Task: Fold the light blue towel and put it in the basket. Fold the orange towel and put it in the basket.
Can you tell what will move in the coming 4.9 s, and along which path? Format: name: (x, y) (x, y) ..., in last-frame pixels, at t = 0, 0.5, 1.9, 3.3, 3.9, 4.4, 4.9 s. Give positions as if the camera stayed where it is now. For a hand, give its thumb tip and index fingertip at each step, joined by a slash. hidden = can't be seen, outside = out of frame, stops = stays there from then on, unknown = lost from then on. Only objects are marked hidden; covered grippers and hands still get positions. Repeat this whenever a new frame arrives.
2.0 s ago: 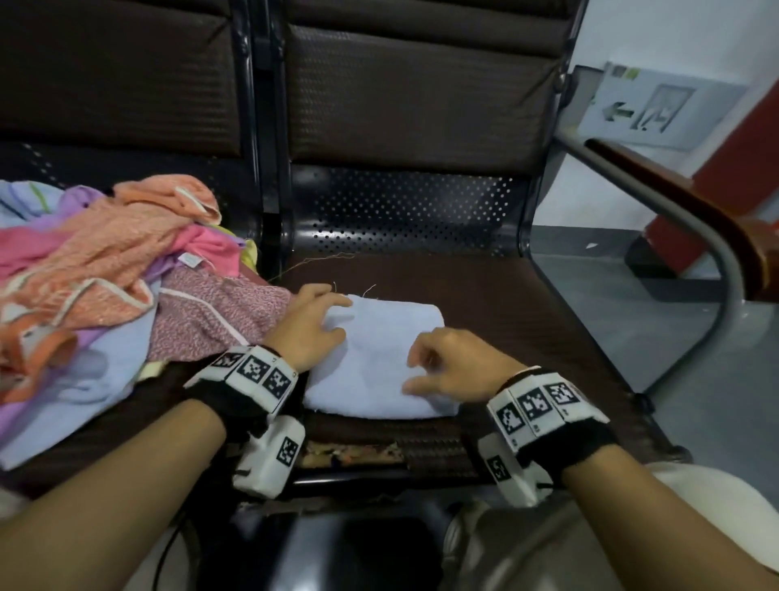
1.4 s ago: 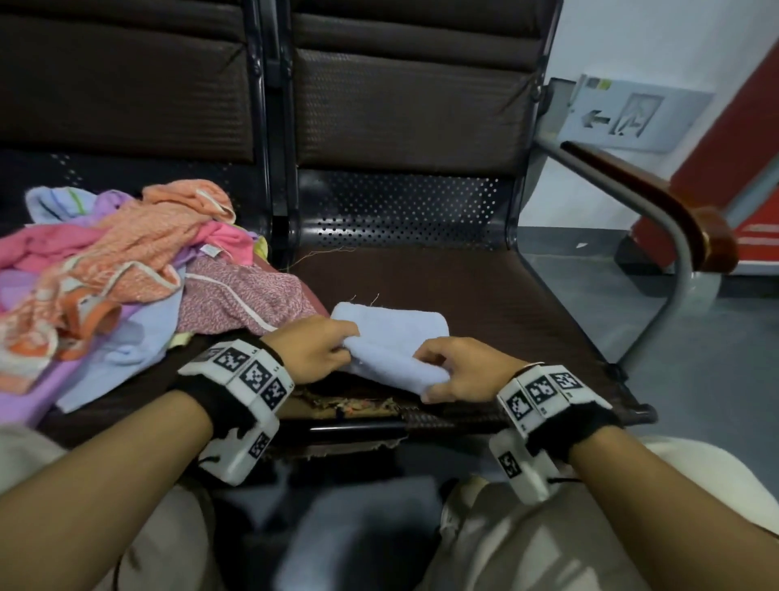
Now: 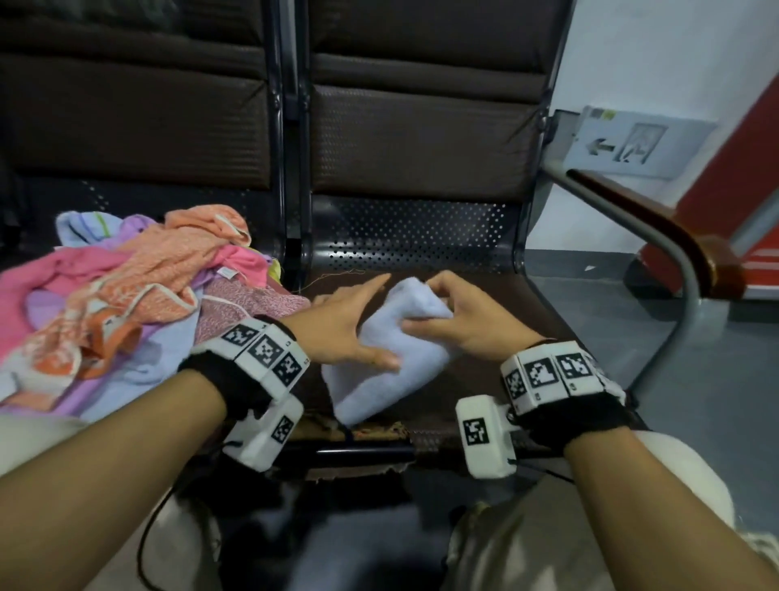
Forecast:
light blue towel: (392, 351) outside outside hidden hidden hidden hidden
orange patterned towel: (146, 278) (146, 278) (599, 405) (202, 269) (267, 308) (320, 261) (381, 343)
left hand: (409, 367)/(396, 284) (749, 390)/(729, 349) (707, 504)/(716, 521) (146, 318)/(138, 305) (261, 259)/(275, 257) (237, 184)/(250, 200) (332, 294)/(310, 303)
right hand: (402, 327)/(420, 303) outside (749, 509)/(736, 505) (237, 324)/(242, 319) (266, 312)/(249, 272) (340, 193)/(338, 187) (392, 311)/(412, 307)

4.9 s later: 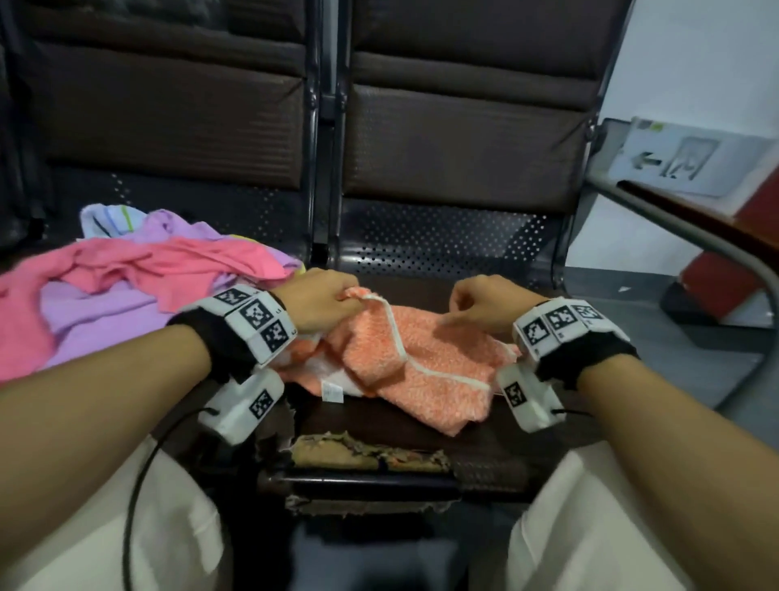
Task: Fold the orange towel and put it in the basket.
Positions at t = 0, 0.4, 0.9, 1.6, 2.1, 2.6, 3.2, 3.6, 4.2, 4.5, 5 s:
orange patterned towel: (408, 357) (408, 365) (422, 318) (387, 288) (372, 298) (381, 354) (377, 349) (370, 354) (372, 322) (394, 310) (382, 319)
left hand: (369, 300)/(345, 309) (363, 328)/(392, 329) (423, 259)/(410, 276) (361, 192)/(356, 219) (341, 164)/(353, 184) (359, 284)/(352, 266) (356, 290)/(320, 304) (374, 278)/(379, 285) (353, 243)/(351, 253) (350, 250)/(343, 256) (322, 203)/(337, 209)
right hand: (433, 323)/(455, 320) (468, 405)/(456, 388) (435, 260)/(438, 268) (425, 271)/(431, 273) (415, 274)/(411, 278) (442, 359)/(454, 329) (477, 296)/(469, 304) (376, 290)/(359, 267) (407, 231)/(403, 246) (461, 238)/(456, 242) (440, 289)/(439, 286)

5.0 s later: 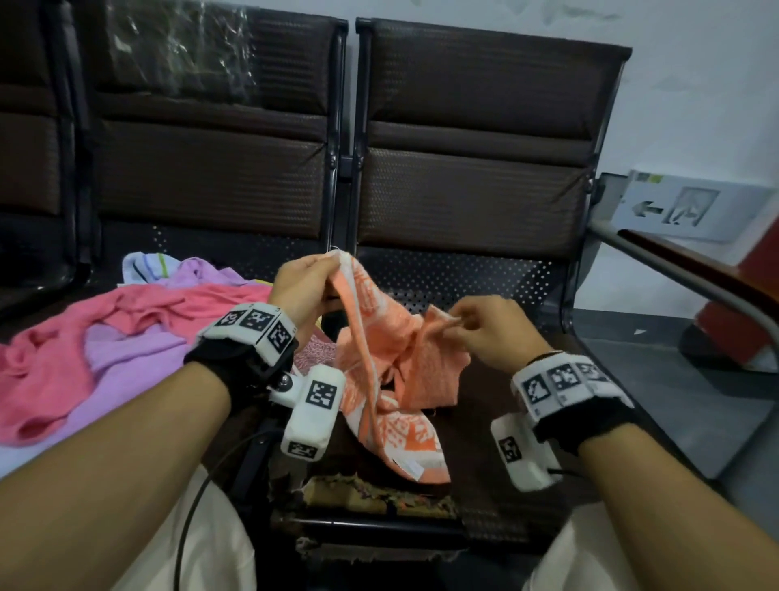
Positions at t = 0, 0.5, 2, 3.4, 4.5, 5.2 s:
orange patterned towel: (392, 363) (393, 385) (370, 371) (434, 331) (398, 387) (395, 396)
left hand: (339, 258)/(352, 262) (382, 297)/(387, 311) (269, 262)/(283, 271) (270, 169)/(286, 163) (354, 277)/(370, 273) (391, 303)/(392, 298)
right hand: (446, 334)/(445, 331) (392, 317)/(393, 319) (481, 337)/(496, 326) (620, 176)/(616, 168) (431, 311)/(423, 294) (397, 323)/(415, 296)

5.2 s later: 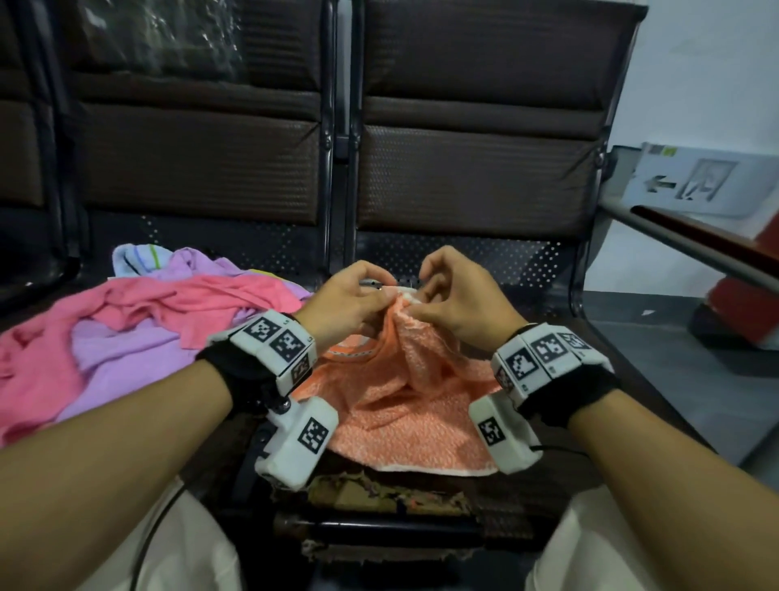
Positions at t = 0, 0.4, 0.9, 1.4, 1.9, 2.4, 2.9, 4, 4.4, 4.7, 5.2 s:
orange patterned towel: (402, 390) (401, 398) (398, 392) (398, 379) (412, 370) (435, 305) (484, 337) (458, 383) (448, 409) (435, 421) (467, 442)
left hand: (395, 290)/(396, 285) (403, 305)/(405, 304) (353, 300)/(370, 290) (358, 275)/(373, 271) (363, 243)/(374, 233) (368, 118)/(374, 110) (380, 293)/(400, 283) (417, 354)/(422, 352) (412, 409)/(393, 364) (403, 430)/(386, 367) (416, 445)/(426, 431)
right hand: (402, 311)/(421, 282) (396, 312)/(427, 286) (431, 342)/(436, 348) (445, 312)/(455, 301) (487, 261)/(473, 264) (495, 119)/(504, 119) (520, 333)/(533, 324) (494, 365)/(502, 359) (482, 415)/(498, 378) (478, 492)/(459, 426) (511, 482)/(498, 441)

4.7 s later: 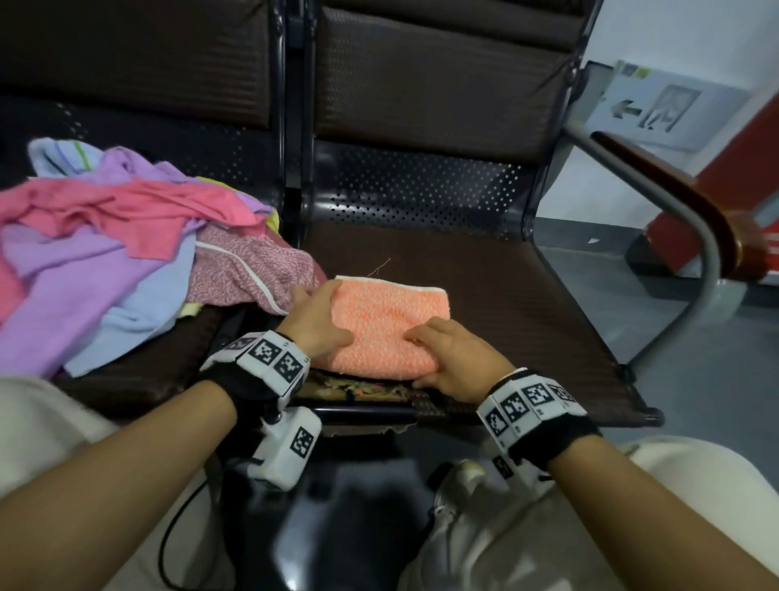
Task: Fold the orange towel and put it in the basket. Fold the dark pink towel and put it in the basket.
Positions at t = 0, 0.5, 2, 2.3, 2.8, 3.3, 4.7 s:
orange patterned towel: (383, 328) (409, 345) (728, 322) outside outside outside hidden
dark pink speckled towel: (250, 271) (250, 271) hidden hidden hidden hidden (235, 264)
left hand: (354, 335)/(341, 281) (364, 347)/(374, 336) (659, 350)/(632, 330) outside outside (661, 585)/(659, 578) (174, 280)/(177, 253)
right hand: (415, 384)/(405, 333) (442, 375)/(436, 344) outside outside outside outside (244, 295)/(265, 287)

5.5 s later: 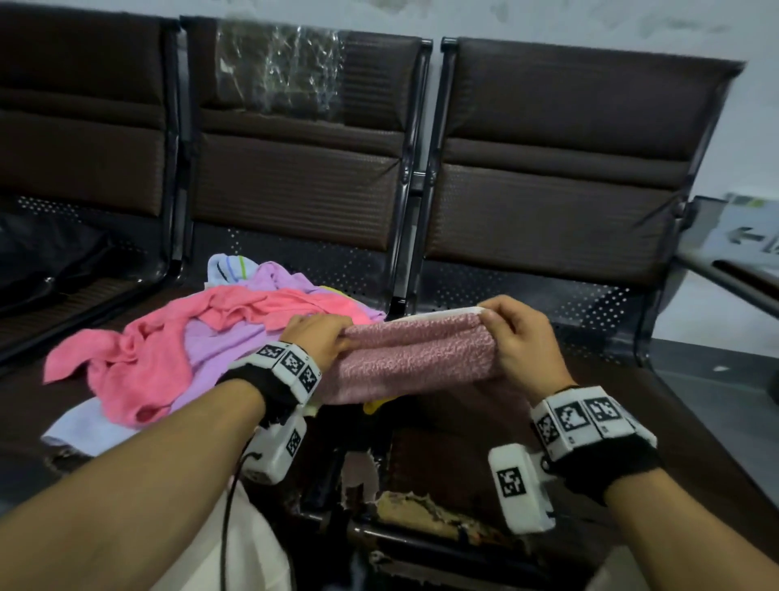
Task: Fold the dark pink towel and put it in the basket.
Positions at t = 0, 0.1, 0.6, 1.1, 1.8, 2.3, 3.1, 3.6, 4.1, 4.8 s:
dark pink speckled towel: (411, 357) (411, 355) (433, 337) (440, 362) (493, 385) (453, 422) (472, 428) (474, 406) (467, 414) (473, 394)
left hand: (358, 337)/(354, 338) (367, 325)/(362, 327) (388, 340)/(375, 334) (439, 326)/(421, 325) (480, 354)/(461, 326) (422, 388)/(433, 356) (434, 453)/(436, 454) (438, 331)/(426, 334) (442, 319)/(467, 319) (444, 329)/(457, 308)
right hand: (481, 309)/(472, 321) (472, 308)/(468, 321) (513, 276)/(500, 297) (464, 324)/(459, 330) (525, 329)/(529, 312) (485, 426)/(509, 429) (520, 392)/(493, 407) (523, 338)/(497, 329) (464, 369)/(459, 358) (512, 312)/(512, 315)

